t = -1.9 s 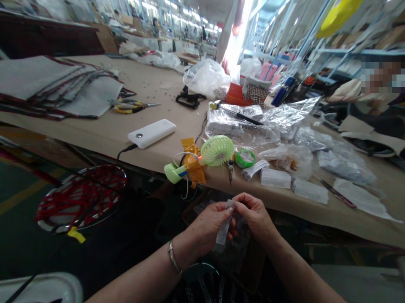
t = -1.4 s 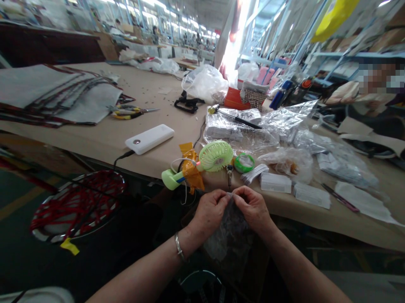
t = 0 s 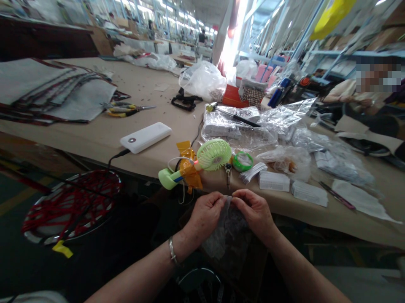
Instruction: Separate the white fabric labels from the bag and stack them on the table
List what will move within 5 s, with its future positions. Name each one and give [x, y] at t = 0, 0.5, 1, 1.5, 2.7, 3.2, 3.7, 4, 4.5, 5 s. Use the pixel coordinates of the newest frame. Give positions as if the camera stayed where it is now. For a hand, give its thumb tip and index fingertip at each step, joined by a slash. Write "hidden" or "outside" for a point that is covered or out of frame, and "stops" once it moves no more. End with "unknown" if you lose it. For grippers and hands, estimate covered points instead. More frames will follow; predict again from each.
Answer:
white fabric label: hidden hidden [252, 188] [236, 223] [239, 226] [236, 227] [234, 230] [240, 230] [233, 229] [231, 234]
white fabric label: hidden hidden hidden hidden hidden hidden [306, 200] [264, 214] [232, 232] [230, 237]
left hand: [226, 200]/[228, 209] [218, 212]/[221, 212] [235, 210]/[237, 216] [243, 209]/[246, 212] [251, 214]/[253, 218] [244, 213]/[245, 214] [243, 215]/[245, 217] [248, 217]/[252, 218] [242, 215]/[243, 216] [241, 218]/[244, 220]
right hand: [235, 200]/[233, 200] [247, 192]/[247, 180] [256, 203]/[251, 203] [267, 201]/[266, 186] [245, 236]/[239, 237] [290, 212]/[293, 197] [311, 209]/[307, 206] [275, 225]/[271, 223] [240, 238]/[233, 238] [243, 242]/[237, 234]

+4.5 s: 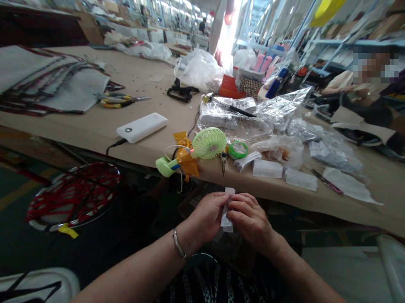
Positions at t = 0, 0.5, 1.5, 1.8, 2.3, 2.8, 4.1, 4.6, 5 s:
white fabric label: [227, 210] [225, 214] [225, 220] [222, 219] [220, 211] [221, 191] [222, 183] hidden hidden
white fabric label: [226, 213] [224, 217] [225, 220] [222, 219] [220, 211] [221, 191] [222, 183] hidden hidden
left hand: [236, 197]/[236, 198] [235, 200]/[237, 202] [237, 204]/[238, 211] [233, 201]/[235, 210] [229, 197]/[230, 209] [225, 188]/[226, 198] [220, 176]/[224, 183] [216, 189]/[221, 193] [214, 198]/[218, 199]
right hand: [233, 218]/[227, 218] [236, 221]/[230, 213] [233, 207]/[229, 193] [234, 206]/[229, 192] [229, 195]/[230, 199] [225, 186]/[225, 189] [226, 177]/[226, 180] [240, 173]/[238, 174] [242, 154]/[240, 148]

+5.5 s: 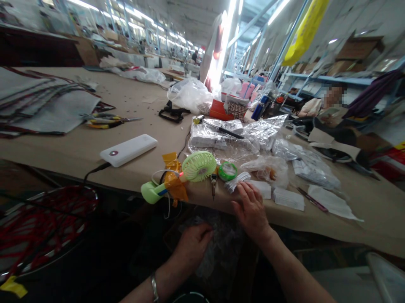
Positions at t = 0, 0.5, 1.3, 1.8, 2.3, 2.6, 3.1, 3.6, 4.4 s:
white fabric label: hidden hidden hidden hidden [241, 191] [241, 200] [233, 221] [231, 233] [232, 237]
white fabric label: hidden hidden hidden hidden hidden hidden hidden [250, 199] [233, 232]
fanned stack of white labels: [237, 181] [231, 188] [238, 179] [238, 184] stops
left hand: [211, 233]/[215, 237] [212, 239]/[216, 244] [210, 244]/[214, 252] [213, 245]/[216, 253] [218, 242]/[222, 248] [237, 223]/[239, 227] [238, 215]/[240, 217] [234, 224]/[239, 224] [236, 228]/[241, 229]
right hand: [235, 201]/[236, 185] [233, 189]/[226, 184] [241, 195]/[229, 193] [242, 205]/[243, 193] [245, 201]/[242, 202] [244, 210]/[243, 211] [245, 233]/[241, 224] [255, 209]/[253, 200] [240, 244]/[233, 244]

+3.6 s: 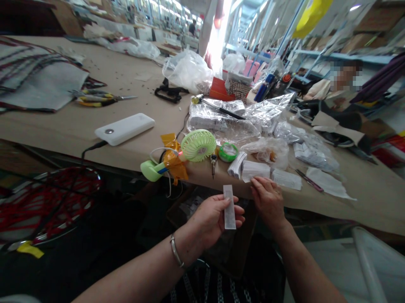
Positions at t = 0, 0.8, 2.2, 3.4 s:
white fabric label: [229, 207] [230, 210] [228, 214] [224, 218]
white fabric label: [248, 178] [230, 206] [228, 214] [224, 218]
white fabric label: hidden hidden [281, 185] [224, 218]
left hand: [232, 199]/[237, 200] [234, 203]/[239, 203] [233, 204]/[236, 208] [230, 206]/[235, 211]
right hand: [253, 188]/[251, 180] [237, 217]/[230, 216] [279, 199]/[278, 196] [234, 200]/[231, 198]

